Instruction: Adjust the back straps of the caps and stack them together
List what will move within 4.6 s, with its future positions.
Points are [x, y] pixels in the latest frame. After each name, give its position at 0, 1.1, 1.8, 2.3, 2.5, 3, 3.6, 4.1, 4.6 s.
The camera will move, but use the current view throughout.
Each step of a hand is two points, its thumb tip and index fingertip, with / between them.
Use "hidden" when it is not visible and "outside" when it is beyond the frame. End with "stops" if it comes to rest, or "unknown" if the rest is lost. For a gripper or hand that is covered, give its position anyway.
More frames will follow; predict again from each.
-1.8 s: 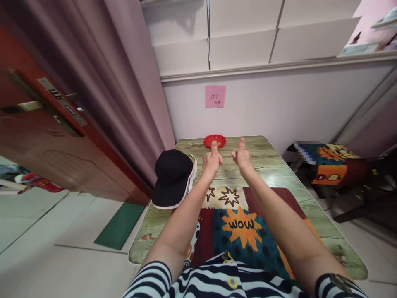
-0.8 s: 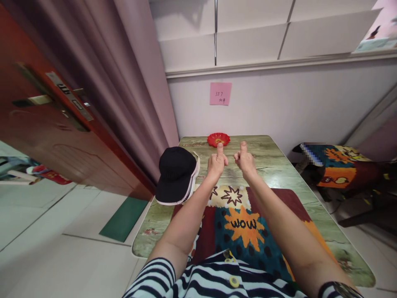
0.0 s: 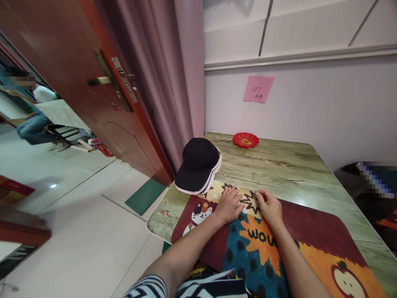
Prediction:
black baseball cap: [198, 162] [199, 152] [259, 154] [251, 189] [257, 195] [248, 188] [246, 187] [251, 189] [253, 184]
left hand: [245, 208]/[245, 199] [192, 142]/[184, 138] [248, 167]/[239, 157] unknown
right hand: [257, 194]/[256, 196] [257, 194]/[256, 197] [273, 192]/[269, 181] [274, 196]/[269, 185] [262, 206]/[263, 192] [280, 193]/[276, 191] [274, 186]/[268, 192] [271, 176]/[264, 177] [259, 170]/[255, 172]

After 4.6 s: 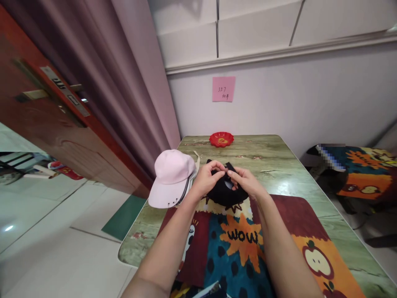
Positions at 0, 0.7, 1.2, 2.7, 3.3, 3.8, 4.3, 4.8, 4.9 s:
left hand: [225, 173]/[225, 171] [227, 179]/[229, 173] [220, 178]/[218, 171] [223, 185]/[222, 175] [224, 184]/[220, 174] [219, 178]/[215, 182] [207, 172]/[203, 176] [218, 176]/[216, 178] [216, 175]/[214, 177]
right hand: [227, 173]/[226, 174] [227, 168]/[229, 175] [227, 173]/[225, 178] [225, 178]/[225, 183] [222, 175]/[224, 180] [217, 183]/[216, 176] [223, 181]/[220, 175] [226, 186]/[218, 171] [229, 182]/[222, 174]

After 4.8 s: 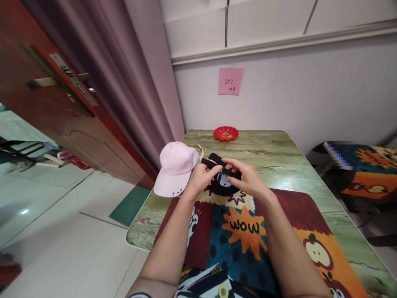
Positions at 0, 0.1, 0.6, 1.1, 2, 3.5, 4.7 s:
left hand: [222, 166]/[220, 169] [221, 165]/[218, 168] [221, 167]/[218, 171] [226, 168]/[219, 167] [222, 166]/[226, 163] [229, 174]/[227, 168] [229, 175]/[229, 171]
right hand: [229, 177]/[222, 162] [232, 174]/[226, 165] [237, 176]/[230, 172] [229, 167]/[226, 165] [228, 167]/[233, 171] [231, 169]/[234, 172] [232, 170]/[235, 174]

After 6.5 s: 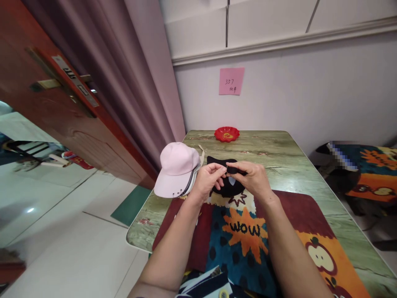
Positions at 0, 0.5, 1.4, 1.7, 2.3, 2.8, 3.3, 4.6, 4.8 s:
left hand: [228, 168]/[225, 172] [228, 171]/[224, 174] [219, 171]/[217, 170] [225, 169]/[222, 166] [223, 170]/[225, 169] [220, 170]/[216, 168] [226, 171]/[226, 168] [222, 168]/[218, 168] [221, 169]/[218, 169]

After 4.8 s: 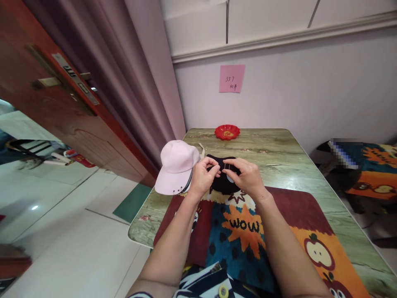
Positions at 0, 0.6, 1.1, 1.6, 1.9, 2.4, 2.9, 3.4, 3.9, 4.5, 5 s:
black baseball cap: [224, 175] [224, 175] [225, 175] [224, 174] [224, 174] [218, 172] [217, 170] [223, 165] [225, 174] [224, 177] [297, 134]
left hand: [220, 166]/[217, 167] [220, 165]/[220, 168] [220, 167]/[221, 168] [222, 170]/[220, 173] [222, 170]/[219, 173] [203, 163]/[207, 163] [194, 173]/[204, 164] [198, 157]/[199, 155] [200, 165]/[212, 162] [207, 170]/[224, 171] [217, 186]/[219, 190]
right hand: [225, 168]/[223, 163] [226, 173]/[226, 164] [237, 171]/[236, 176] [231, 172]/[233, 176] [229, 172]/[233, 176] [251, 165]/[245, 155] [243, 171]/[235, 166] [249, 156]/[249, 161] [240, 163]/[242, 164] [243, 193]/[241, 187] [306, 162]/[308, 157]

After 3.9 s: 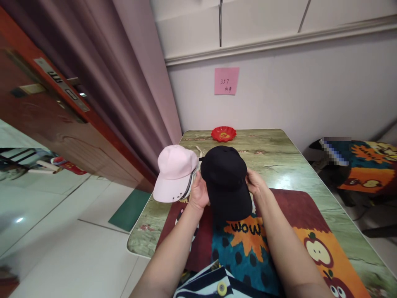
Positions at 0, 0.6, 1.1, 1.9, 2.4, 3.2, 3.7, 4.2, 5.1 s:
black baseball cap: [225, 179] [225, 182] [294, 138] [293, 170] [294, 175] stops
left hand: [199, 171]/[212, 167] [207, 175]/[223, 175] [218, 191]/[220, 194] [221, 193]/[221, 194] [220, 195]/[221, 195] [220, 198]/[221, 198] [213, 183]/[210, 179] [181, 156]/[171, 150] [162, 143]/[159, 143]
right hand: [239, 166]/[241, 167] [244, 197]/[241, 191] [303, 163]/[304, 158] [309, 195]/[320, 194] [313, 194]/[324, 197] [251, 184]/[248, 180] [239, 176]/[237, 178] [237, 176]/[235, 178] [236, 176]/[235, 178]

